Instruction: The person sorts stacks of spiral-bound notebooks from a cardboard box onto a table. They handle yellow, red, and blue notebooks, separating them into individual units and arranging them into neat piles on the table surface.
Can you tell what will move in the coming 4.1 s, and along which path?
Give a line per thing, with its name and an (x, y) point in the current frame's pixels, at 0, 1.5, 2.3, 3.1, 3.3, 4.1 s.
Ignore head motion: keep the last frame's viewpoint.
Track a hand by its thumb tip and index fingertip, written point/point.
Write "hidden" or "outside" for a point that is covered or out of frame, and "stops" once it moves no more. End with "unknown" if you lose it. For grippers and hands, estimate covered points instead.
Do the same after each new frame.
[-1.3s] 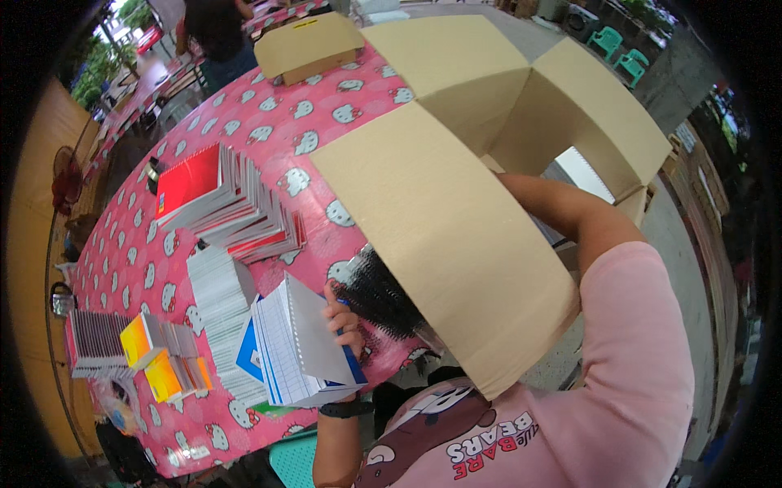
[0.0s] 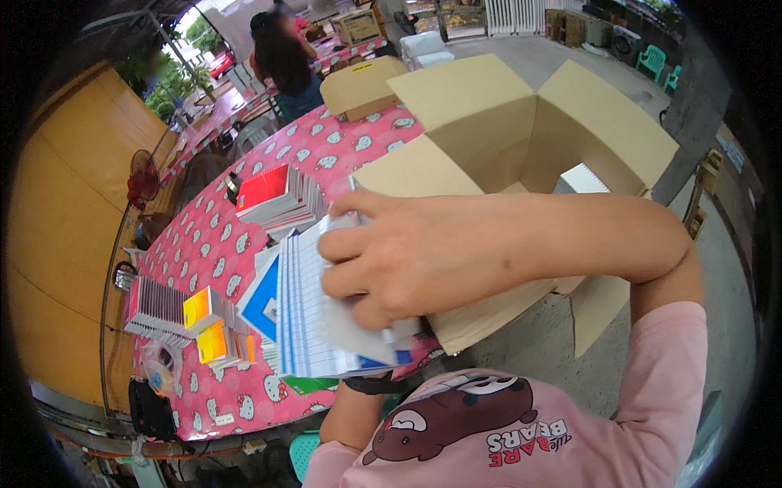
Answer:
bunch of blue spiral notebooks: (324, 305) (297, 320) (306, 333) (340, 362) (340, 360) (350, 354)
single blue spiral notebook: hidden (595, 105) (349, 286) (364, 334) (363, 334) (374, 334)
left hand: (340, 274)/(369, 240) (299, 304)/(322, 278) (267, 333)/(293, 306) (317, 361)/(333, 352) (315, 362)/(335, 354) (322, 358)/(345, 347)
right hand: (405, 308)/(409, 297) (613, 126)/(613, 108) (349, 291)/(349, 263) (352, 361)/(356, 325) (352, 356)/(356, 328) (368, 344)/(370, 333)

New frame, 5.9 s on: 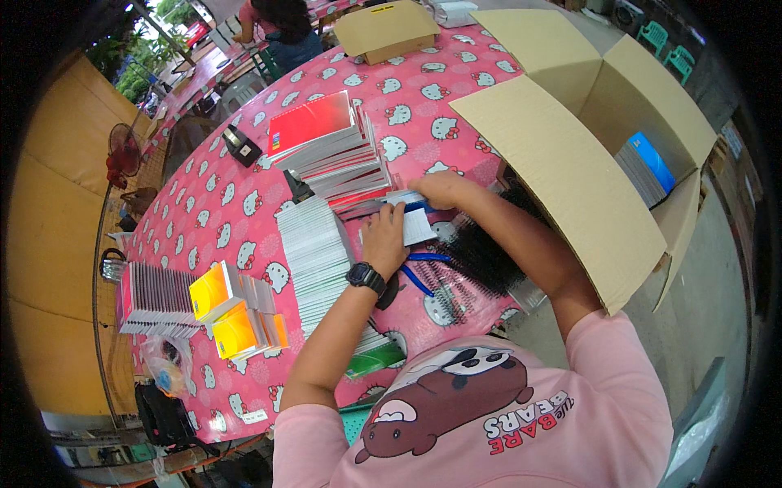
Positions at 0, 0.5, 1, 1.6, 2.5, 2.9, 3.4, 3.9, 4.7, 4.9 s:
bunch of blue spiral notebooks: (409, 217) (407, 221) (407, 229) (405, 223) (361, 239) (310, 232) (392, 193) (428, 169) hidden hidden
left hand: (402, 246)/(404, 207) (406, 257)/(403, 200) (402, 257)/(397, 201) (400, 251)/(392, 192) (356, 272)/(341, 191) (252, 286)/(285, 254) (296, 281)/(303, 252) (301, 279)/(300, 260) (638, 90)/(631, 102) (631, 104)/(610, 118)
right hand: (432, 200)/(417, 192) (408, 195)/(406, 175) (412, 199)/(419, 183) (416, 217)/(432, 194) (377, 271)/(370, 190) (328, 219)/(324, 222) (422, 187)/(404, 183) (440, 155)/(445, 161) (687, 381)/(684, 365) (714, 304)/(710, 292)

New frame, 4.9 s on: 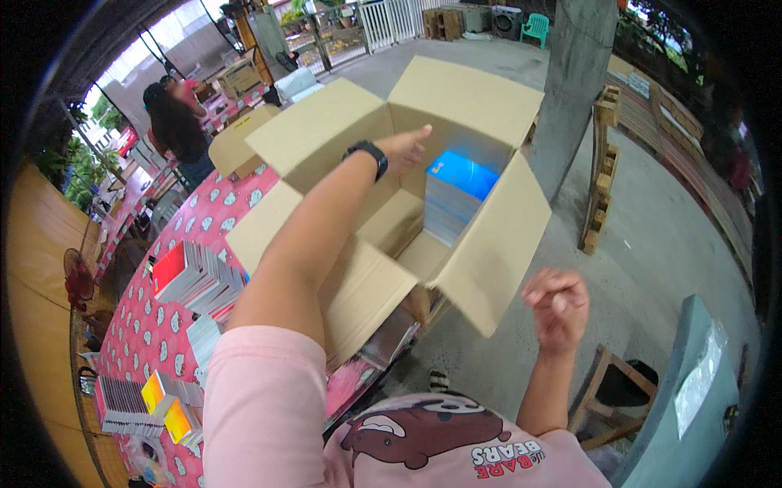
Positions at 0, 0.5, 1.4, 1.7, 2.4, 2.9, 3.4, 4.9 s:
bunch of blue spiral notebooks: (462, 178) (462, 178) (463, 182) (463, 184) (464, 183) (410, 134) (187, 354) (246, 400)
bunch of blue spiral notebooks: hidden hidden hidden hidden (456, 208) (423, 178) (221, 319) (278, 410)
left hand: (426, 130)/(422, 153) (452, 161)/(442, 175) (446, 164)/(439, 185) (446, 166)/(439, 183) (447, 168)/(443, 187) (371, 128)/(376, 133) (176, 385)/(196, 349) (227, 400)/(242, 387)
right hand: (559, 302)/(548, 291) (540, 275)/(532, 269) (514, 255)/(509, 250) (510, 255)/(505, 251) (506, 260)/(501, 255) (503, 316)/(478, 300) (275, 397)/(264, 373) (291, 397)/(291, 395)

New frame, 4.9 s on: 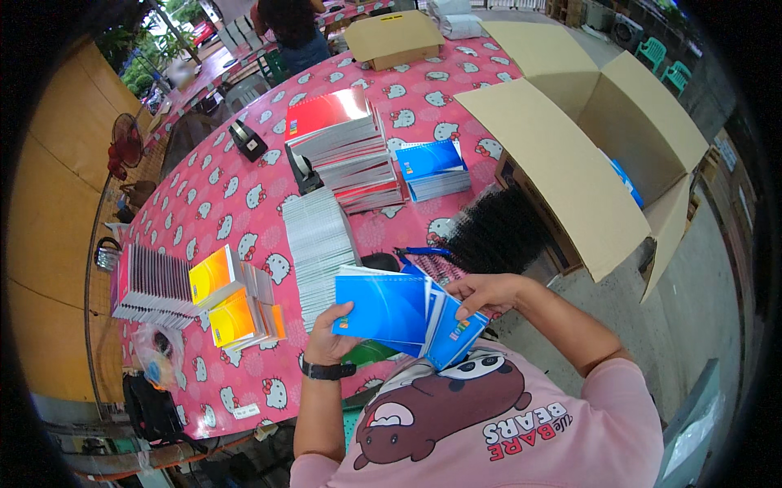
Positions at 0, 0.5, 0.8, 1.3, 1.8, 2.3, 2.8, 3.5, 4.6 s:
large open cardboard box: (586, 159) (586, 159) (586, 159) (586, 159) (586, 159) (586, 159) (586, 159) (586, 159) (612, 157)
bunch of blue spiral notebooks: (381, 307) (308, 287) (315, 297) (344, 280) (400, 227) (401, 233) (421, 198) (430, 138) hidden
bunch of blue spiral notebooks: (452, 327) (445, 146) (429, 148) (432, 158) stops
thin bunch of blue spiral notebooks: (626, 181) (626, 181) (626, 181) (626, 181) (626, 181) (626, 181) (626, 181) (626, 181) (595, 177)
left hand: (342, 303)/(361, 289) (276, 307)/(288, 285) (285, 313)/(294, 290) (316, 283)/(325, 265) (385, 235)/(400, 226) (386, 241)/(400, 229) (428, 212)/(419, 195) (411, 234)/(404, 212) (595, 164)/(574, 151)
right hand: (456, 313)/(436, 312) (438, 156)/(438, 156) (412, 147)/(419, 156) (405, 201)/(404, 185) (406, 224)/(415, 197) (416, 232)/(418, 212) (452, 206)/(466, 186) (446, 142)/(466, 118) (647, 247)/(650, 232)

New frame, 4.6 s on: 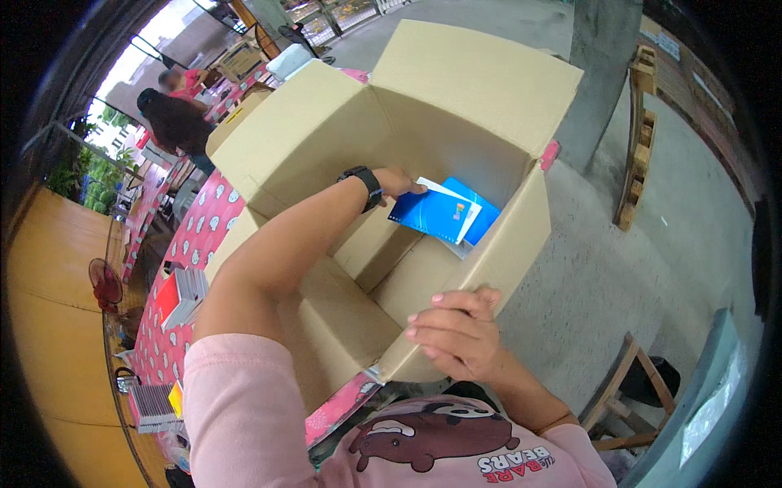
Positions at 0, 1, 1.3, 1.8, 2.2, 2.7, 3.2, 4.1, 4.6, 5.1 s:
large open cardboard box: (391, 213) (334, 259) (334, 259) (334, 259) (334, 259) (398, 219) (407, 215) (402, 215) (402, 217) (405, 211)
thin bunch of blue spiral notebooks: (434, 212) (162, 319) (201, 259) (226, 278) stops
left hand: (428, 195)/(411, 185) (223, 312)/(200, 271) (225, 363)/(202, 344) (240, 397)/(229, 383) (191, 305)/(195, 284) (432, 204)/(429, 217) (441, 208)/(436, 226) (444, 212)/(440, 228) (439, 208)/(441, 221) (443, 189)/(451, 211)
right hand: (429, 346)/(415, 334) (201, 268)/(200, 216) (210, 239)/(207, 233) (239, 248)/(229, 235) (211, 295)/(195, 285) (490, 212)/(479, 201) (490, 234)/(482, 216) (491, 229)/(485, 215) (490, 240)/(483, 221) (487, 245)/(481, 222)

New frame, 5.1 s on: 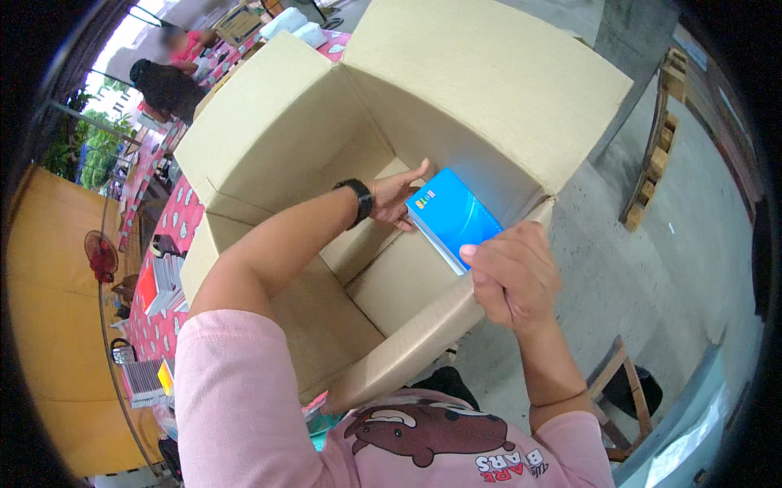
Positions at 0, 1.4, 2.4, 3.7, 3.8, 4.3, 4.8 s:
large open cardboard box: (379, 213) (448, 87) stops
thick stack of blue spiral notebooks: (453, 220) (167, 395) (210, 409) (213, 386) (216, 375) (221, 424) (219, 420)
bunch of blue spiral notebooks: hidden (204, 337) (246, 357) (207, 365) (238, 397) (270, 423) (268, 418)
left hand: (432, 180)/(440, 204) (182, 403)/(197, 364) (217, 402)/(228, 380) (234, 366)/(246, 349) (236, 366)/(247, 348) (234, 403)/(244, 385) (228, 401)/(239, 383)
right hand: (468, 276)/(460, 255) (303, 221)/(287, 200) (237, 353)/(241, 317) (201, 365)/(201, 363) (222, 398)/(226, 395) (218, 352)/(204, 329) (230, 276)/(220, 266)

